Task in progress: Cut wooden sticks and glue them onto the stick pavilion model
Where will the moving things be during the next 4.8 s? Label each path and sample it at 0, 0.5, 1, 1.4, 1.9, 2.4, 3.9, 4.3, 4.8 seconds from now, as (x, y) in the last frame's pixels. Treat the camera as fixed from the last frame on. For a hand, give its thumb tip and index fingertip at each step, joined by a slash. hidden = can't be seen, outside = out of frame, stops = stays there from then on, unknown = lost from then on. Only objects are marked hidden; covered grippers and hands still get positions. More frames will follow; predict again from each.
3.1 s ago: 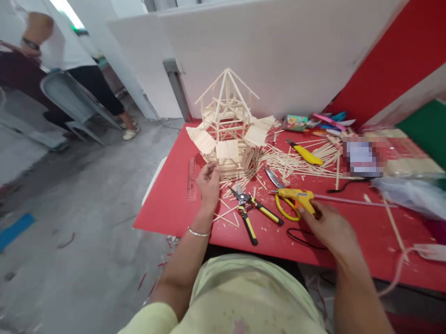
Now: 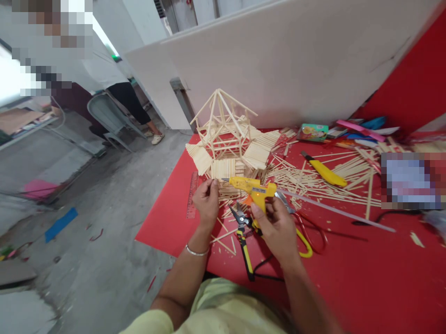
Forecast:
yellow hot glue gun: (256, 191) (255, 192) (254, 192) (254, 192) (254, 192) (248, 189) (242, 173) (240, 171) (239, 169)
short wooden stick: (211, 183) (211, 183) (211, 183) (211, 183) (212, 183) (211, 181) (212, 171) stops
right hand: (253, 207)/(256, 202) (252, 207)/(255, 201) (252, 208)/(254, 200) (252, 208)/(254, 199) (251, 207)/(253, 200) (247, 205)/(251, 198) (240, 186)/(251, 178) (232, 185)/(250, 175) (238, 182)/(248, 176)

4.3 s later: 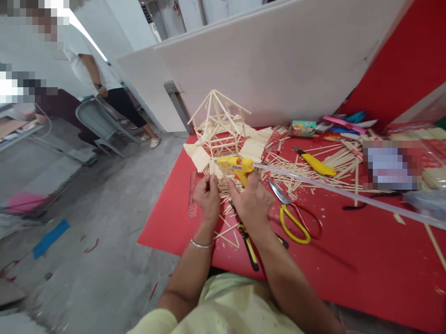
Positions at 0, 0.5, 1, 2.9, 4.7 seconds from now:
yellow hot glue gun: (238, 166) (238, 164) (237, 164) (243, 179) (306, 218)
short wooden stick: (212, 169) (212, 168) (212, 168) (209, 174) (216, 179)
right hand: (232, 180)/(248, 170) (237, 177)/(246, 171) (239, 178)/(248, 172) (240, 191)/(251, 184) unknown

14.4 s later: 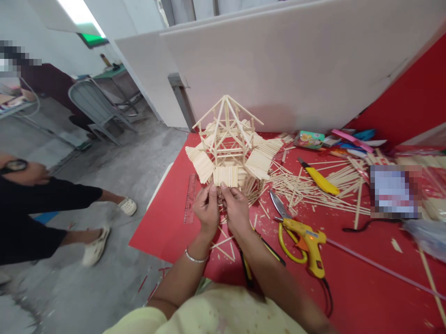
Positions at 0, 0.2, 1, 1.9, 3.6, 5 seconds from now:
short wooden stick: (217, 186) (217, 187) (218, 186) (218, 186) (202, 190) (214, 201)
left hand: (214, 188)/(217, 185) (214, 188)/(217, 186) (214, 188)/(216, 185) (214, 188)/(216, 184) (202, 194)/(210, 190) (216, 202)/(220, 200)
right hand: (223, 184)/(223, 196) (222, 184)/(223, 197) (223, 184)/(223, 196) (223, 185)/(223, 196) (298, 241)/(299, 230) unknown

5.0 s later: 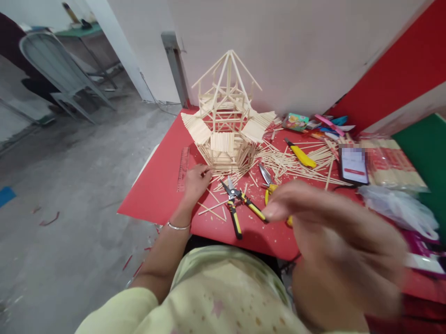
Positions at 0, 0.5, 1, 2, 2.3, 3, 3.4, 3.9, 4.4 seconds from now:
short wooden stick: (208, 170) hidden hidden (216, 164) (212, 158) (205, 149) (206, 149) stops

